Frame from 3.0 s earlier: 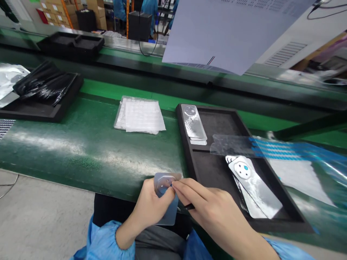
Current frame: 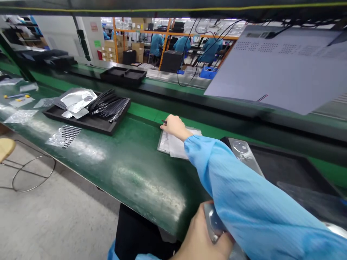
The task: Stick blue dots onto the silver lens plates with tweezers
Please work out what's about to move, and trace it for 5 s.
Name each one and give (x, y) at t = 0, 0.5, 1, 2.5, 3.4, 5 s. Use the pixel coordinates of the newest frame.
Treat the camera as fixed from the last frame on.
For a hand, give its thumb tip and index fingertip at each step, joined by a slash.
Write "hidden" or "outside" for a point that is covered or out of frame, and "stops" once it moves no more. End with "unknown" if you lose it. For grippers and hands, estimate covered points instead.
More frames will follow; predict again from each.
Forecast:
silver lens plate: (218, 228) (214, 227) (206, 236) (200, 250) (198, 232) (198, 228)
black tweezers: (165, 122) (166, 121) (223, 153) (242, 243) (236, 221) (242, 258)
left hand: (247, 245)/(223, 205) (247, 244)/(228, 209) (204, 209)/(183, 180) (210, 214)/(213, 216) (201, 217)/(189, 187) (207, 200)/(189, 191)
right hand: (160, 127)/(164, 125) (159, 125)/(163, 123) (187, 157)/(198, 165) (227, 223)/(207, 216) (208, 211)/(204, 220) (206, 243)/outside

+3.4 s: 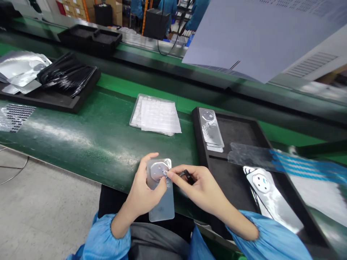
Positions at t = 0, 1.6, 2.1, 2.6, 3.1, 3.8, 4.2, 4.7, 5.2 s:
silver lens plate: (161, 190) (159, 187) (218, 125) (211, 128) stops
silver lens plate: (274, 200) (274, 200) (274, 200) (274, 200) (288, 204) (180, 197) (177, 201) stops
black tweezers: (188, 176) (188, 202) (244, 133) (271, 142) (317, 217) (206, 215) (203, 210) (199, 204) (201, 205)
left hand: (163, 178)/(156, 155) (163, 163)/(155, 159) (167, 169)/(157, 156) (169, 168)/(157, 157) (178, 175)/(163, 167) (185, 175)/(179, 175) (182, 183)/(176, 182) (186, 184)/(187, 181) (186, 186)/(188, 184)
right hand: (166, 173)/(164, 180) (161, 197)/(177, 213) (222, 126)/(237, 141) (250, 138)/(246, 144) (274, 202)/(283, 204) (187, 198)/(191, 213) (210, 192)/(183, 182) (209, 187)/(184, 182) (197, 186)/(186, 191)

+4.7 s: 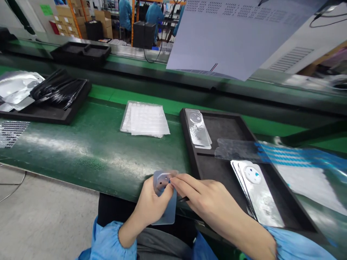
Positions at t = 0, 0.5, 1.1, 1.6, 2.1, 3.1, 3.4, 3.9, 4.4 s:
black tweezers: (184, 199) (186, 200) (192, 186) (192, 190) (190, 197) (203, 196) (199, 209) (192, 203) (185, 201)
left hand: (174, 182)/(176, 179) (175, 184)/(177, 182) (174, 185)/(178, 185) (173, 188)/(177, 192) (174, 186)/(176, 186) (175, 184)/(174, 184) (171, 184)/(170, 189) (171, 189)/(176, 185) (174, 188)/(178, 188)
right hand: (191, 182)/(171, 181) (181, 183)/(173, 188) (177, 178)/(174, 176) (178, 180)/(171, 173) (181, 182)/(172, 180) (182, 184)/(177, 180) (184, 189)/(174, 185) stops

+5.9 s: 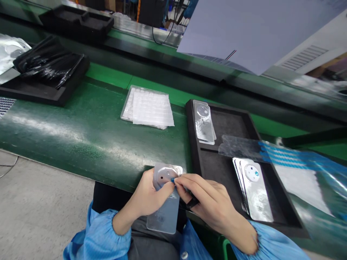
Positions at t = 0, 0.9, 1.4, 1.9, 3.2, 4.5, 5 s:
silver lens plate: (165, 199) (165, 199) (167, 197) (167, 199) (167, 189) (175, 197) (179, 207)
black tweezers: (192, 202) (196, 210) (216, 191) (233, 174) (209, 151) (204, 181) (206, 181)
left hand: (174, 183)/(176, 183) (172, 186)/(173, 165) (174, 180)/(169, 162) (174, 180)/(167, 159) (165, 168)/(160, 153) (174, 179)/(158, 150) (177, 184)/(152, 152)

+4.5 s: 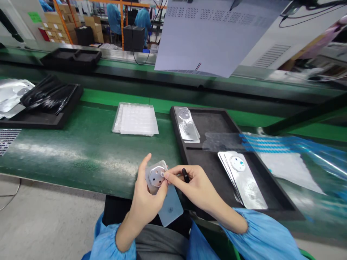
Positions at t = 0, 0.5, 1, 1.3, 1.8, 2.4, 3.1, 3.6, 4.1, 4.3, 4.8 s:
silver lens plate: (164, 194) (166, 202) (158, 193) (191, 148) (206, 122) (202, 128) stops
silver lens plate: (245, 180) (245, 180) (245, 180) (245, 180) (245, 180) (263, 181) (249, 193) (186, 195) (180, 196) (178, 195) (176, 194)
black tweezers: (185, 176) (185, 174) (186, 199) (222, 160) (220, 125) (264, 158) (270, 198) (205, 201) (200, 198) (196, 199) (192, 200)
left hand: (164, 179)/(148, 155) (164, 182)/(143, 157) (156, 170)/(149, 160) (164, 180)/(156, 166) (166, 176)/(158, 166) (166, 176)/(157, 166) (199, 184)/(187, 170) (182, 173)/(179, 176) (183, 180)/(176, 180) (182, 181)/(180, 177) (182, 182)/(184, 176)
right hand: (161, 173)/(162, 181) (159, 182)/(173, 183) (159, 200)/(178, 215) (195, 151)/(203, 165) (206, 127)/(210, 131) (234, 154)/(251, 164) (238, 179)/(235, 189) (182, 186)/(187, 197) (197, 185)/(179, 180) (204, 191)/(177, 179) (196, 182)/(180, 182)

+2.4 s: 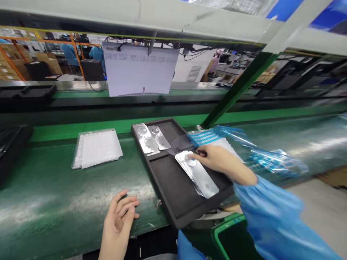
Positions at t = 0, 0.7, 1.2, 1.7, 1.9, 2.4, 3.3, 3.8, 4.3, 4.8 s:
silver lens plate: (200, 175) (181, 193) (140, 217) (135, 220) (131, 220) (124, 220) (119, 221) (123, 220) stops
black tweezers: (201, 152) (204, 188) (166, 212) (162, 212) (162, 213) (156, 217) (161, 220) (164, 207) (172, 216) (166, 216)
left hand: (131, 201)/(126, 192) (157, 197)/(151, 185) (142, 192)/(145, 194) (147, 198)/(144, 199) (148, 199)/(147, 195) (148, 200)/(150, 192) (151, 202)/(154, 197) (150, 204)/(153, 196) (148, 201)/(146, 207) (151, 205)/(154, 194)
right hand: (185, 155)/(197, 160) (181, 181)/(186, 189) (145, 206)/(154, 216) (158, 199)/(143, 200) (167, 202)/(143, 199) (155, 197)/(145, 202) (157, 206)/(148, 205) (150, 200)/(150, 205) (155, 204)/(149, 207) (160, 201)/(147, 202)

